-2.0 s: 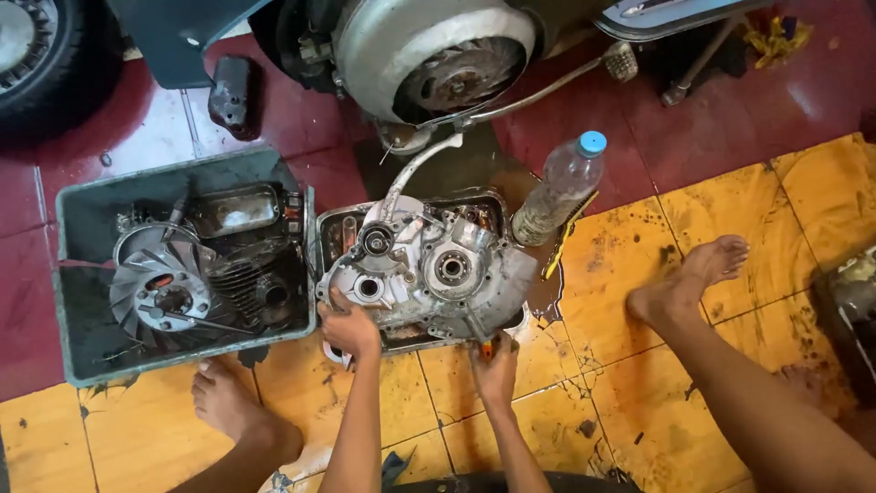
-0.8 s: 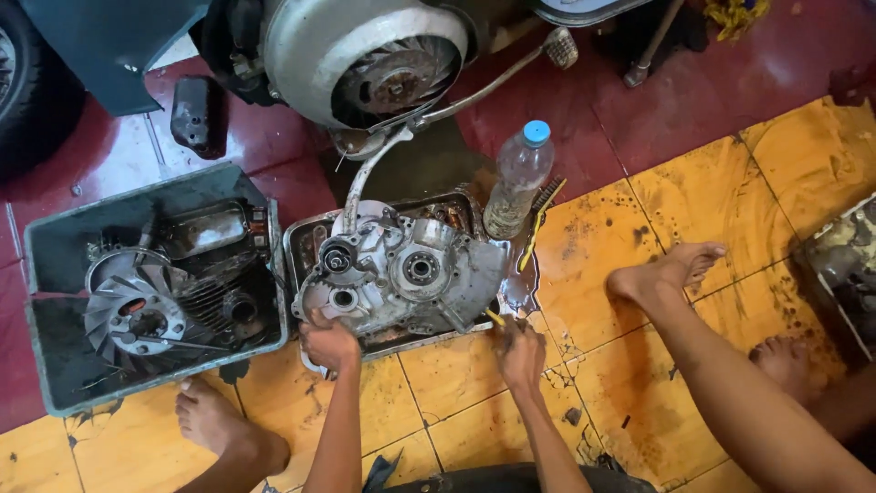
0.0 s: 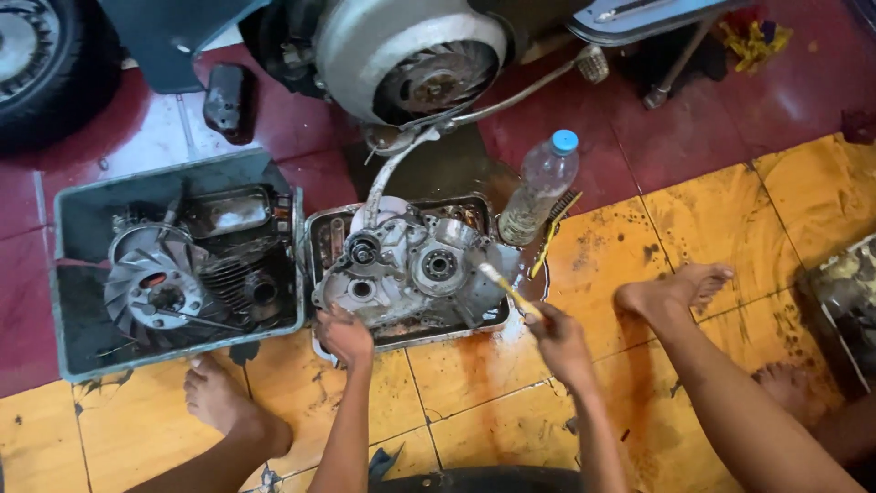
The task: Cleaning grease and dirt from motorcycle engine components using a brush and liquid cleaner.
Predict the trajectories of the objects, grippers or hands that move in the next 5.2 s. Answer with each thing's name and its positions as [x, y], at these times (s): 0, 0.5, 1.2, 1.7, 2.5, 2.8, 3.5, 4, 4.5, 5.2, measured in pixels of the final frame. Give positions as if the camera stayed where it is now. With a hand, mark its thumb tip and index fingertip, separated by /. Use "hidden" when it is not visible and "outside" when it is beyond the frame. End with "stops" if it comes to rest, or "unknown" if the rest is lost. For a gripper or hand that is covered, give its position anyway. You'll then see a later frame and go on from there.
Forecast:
yellow paintbrush with orange tip: [508, 289] [451, 270] [449, 267] [460, 267] [478, 256] [455, 272] [410, 277] [419, 274] stops
left hand: [334, 306]/[331, 315] [342, 313]/[338, 318] [339, 306]/[328, 310] [354, 318]/[325, 315] [362, 270]/[349, 250] [390, 248]/[365, 207] [369, 241]/[368, 222] [361, 238]/[367, 219] stops
right hand: [530, 323]/[527, 311] [442, 306]/[454, 273] [435, 305]/[457, 279] [454, 308]/[462, 282] [477, 264]/[476, 253] [436, 268]/[437, 251] [405, 287]/[401, 265] [406, 282]/[406, 270] [415, 281]/[416, 259] [413, 281]/[410, 260]

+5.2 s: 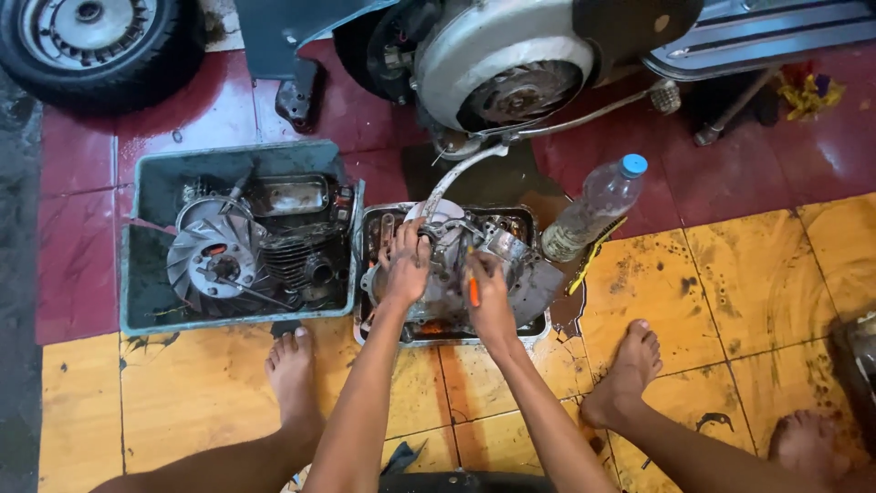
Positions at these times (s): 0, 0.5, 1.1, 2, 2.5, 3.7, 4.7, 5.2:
yellow paintbrush with orange tip: [472, 274] [466, 284] [459, 304] [513, 248] [537, 218] [460, 313] [456, 302] [447, 308]
clear plastic bottle with blue cap: [594, 211] [594, 211] [594, 211] [594, 211] [583, 203] [595, 229] [588, 203] [583, 201]
left hand: [422, 235]/[424, 218] [424, 236]/[425, 219] [424, 238]/[421, 220] [527, 241]/[521, 244] [544, 199]/[527, 198] [457, 262]/[469, 266] [446, 269]/[452, 264] [453, 263]/[458, 262]
right hand: [465, 282]/[464, 261] [458, 295]/[458, 275] [455, 310]/[451, 295] [551, 276]/[584, 260] [626, 221]/[602, 203] [544, 230]/[574, 232] [504, 223]/[563, 213] [500, 229]/[559, 218]

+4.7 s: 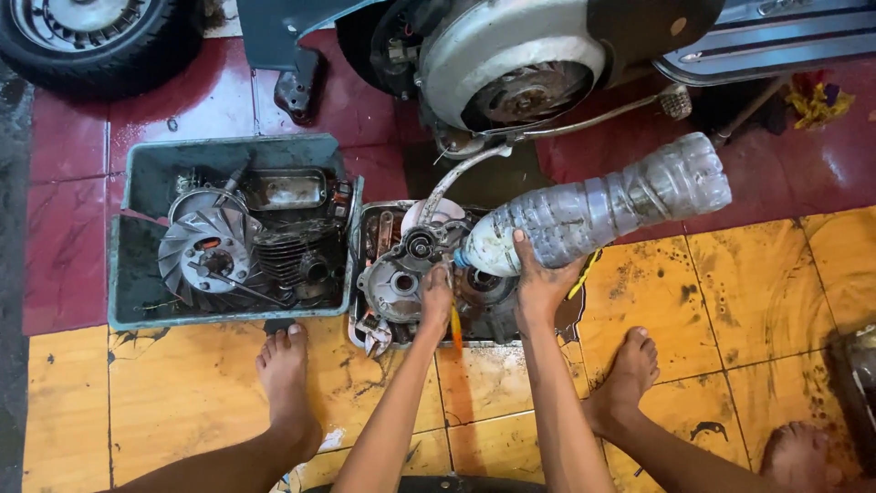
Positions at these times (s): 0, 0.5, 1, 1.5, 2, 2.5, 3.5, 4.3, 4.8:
yellow paintbrush with orange tip: [454, 305] [445, 311] [448, 311] [440, 320] [438, 321] [447, 307] [437, 309] [439, 310] [461, 297]
clear plastic bottle with blue cap: [595, 211] [590, 208] [597, 208] [604, 206] [602, 204] [607, 201] [620, 205] [606, 221] [576, 256]
left hand: [444, 272]/[451, 265] [453, 265]/[457, 264] [450, 271]/[455, 266] [443, 273]/[451, 268] [441, 277]/[447, 271] [441, 274]/[457, 275] [444, 283]/[449, 287] [434, 292]/[445, 302] [458, 287]/[468, 294]
right hand: [507, 227]/[568, 219] [503, 233]/[563, 224] [511, 232]/[572, 224] [514, 235]/[573, 227] [514, 239]/[575, 225] [515, 227]/[571, 217] [524, 227]/[584, 219] [515, 239]/[572, 227] [561, 247]/[559, 261]

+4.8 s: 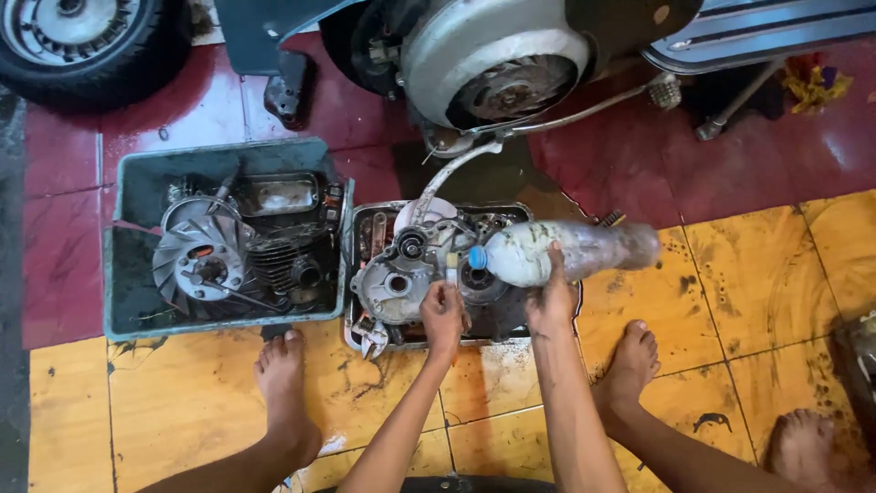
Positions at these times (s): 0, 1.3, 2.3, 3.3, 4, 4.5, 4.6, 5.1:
yellow paintbrush with orange tip: [453, 296] [524, 289] [500, 297] [449, 339] [418, 316] [408, 307] [414, 309] [424, 324]
clear plastic bottle with blue cap: [565, 251] [604, 224] stops
left hand: [450, 286]/[460, 293] [526, 272]/[530, 274] [496, 272]/[502, 275] [368, 298]/[366, 281] [373, 329]/[365, 283] stops
right hand: [550, 242]/[550, 256] [633, 226]/[598, 236] [539, 301]/[539, 284] [438, 337]/[431, 323] [414, 319]/[404, 304] [396, 306]/[393, 300] [399, 309]/[396, 307] [410, 320]/[406, 329]

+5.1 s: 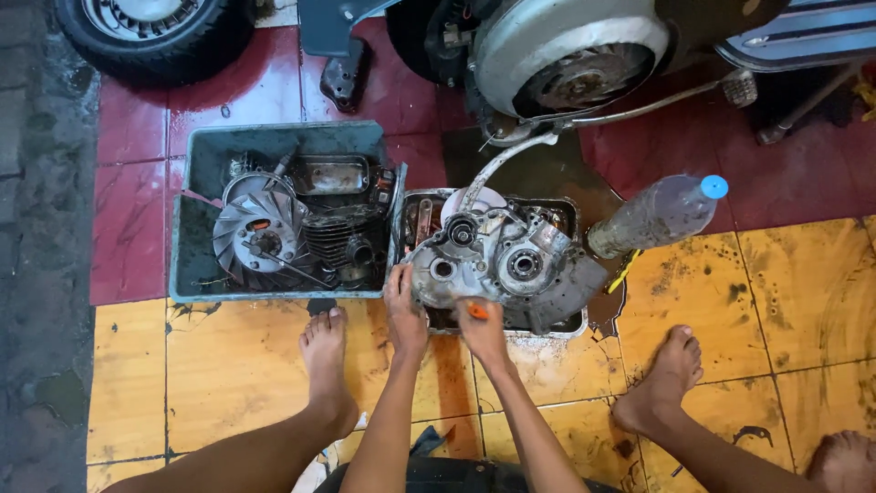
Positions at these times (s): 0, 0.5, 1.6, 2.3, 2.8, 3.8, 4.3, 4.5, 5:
yellow paintbrush with orange tip: [467, 308] [481, 316] [490, 303] [463, 285] [458, 274] [478, 318] [504, 269] [496, 263] [524, 259]
left hand: [414, 311]/[411, 267] [410, 308]/[412, 266] [423, 279]/[420, 249] [427, 291]/[416, 242] [418, 285]/[416, 242] [422, 297]/[418, 246] stops
right hand: [453, 303]/[448, 312] [471, 315]/[463, 327] [492, 301]/[473, 300] [459, 292]/[456, 306] [450, 274]/[441, 286] [464, 314]/[452, 326] [493, 267]/[486, 278] [485, 269]/[485, 284] [518, 255]/[499, 272]

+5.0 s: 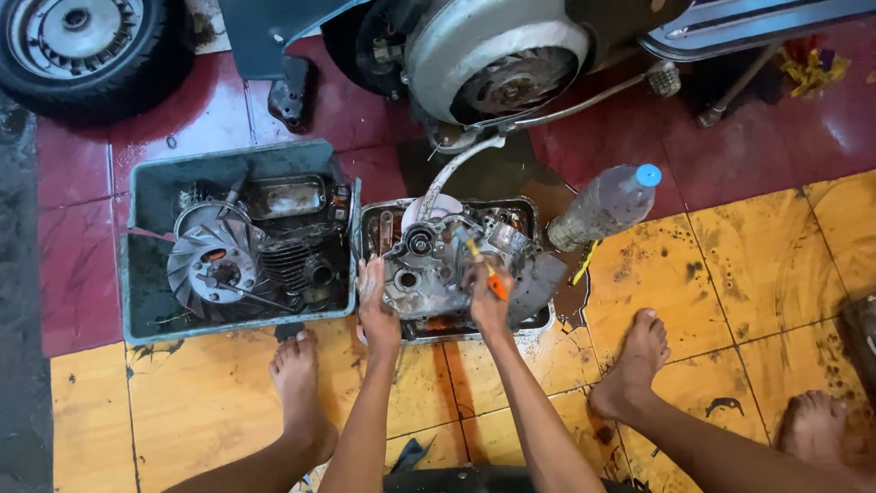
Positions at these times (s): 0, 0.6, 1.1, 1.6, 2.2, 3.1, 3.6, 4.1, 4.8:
yellow paintbrush with orange tip: [482, 263] [472, 275] [462, 321] [448, 322] [506, 295] [521, 301] [529, 304] [444, 331] [470, 267]
left hand: [388, 309]/[381, 260] [392, 302]/[381, 259] [402, 300]/[379, 260] [400, 302]/[378, 260] [390, 301]/[378, 256] [390, 297]/[381, 261] [389, 294]/[381, 259] [380, 297]/[381, 262] [414, 276]/[386, 251]
right hand: [476, 259]/[459, 278] [464, 279]/[464, 258] [450, 318]/[447, 308] [437, 321]/[426, 340] [499, 286]/[489, 282] [498, 298]/[496, 322] [514, 304]/[507, 316] [430, 335]/[429, 335] [464, 260]/[455, 254]

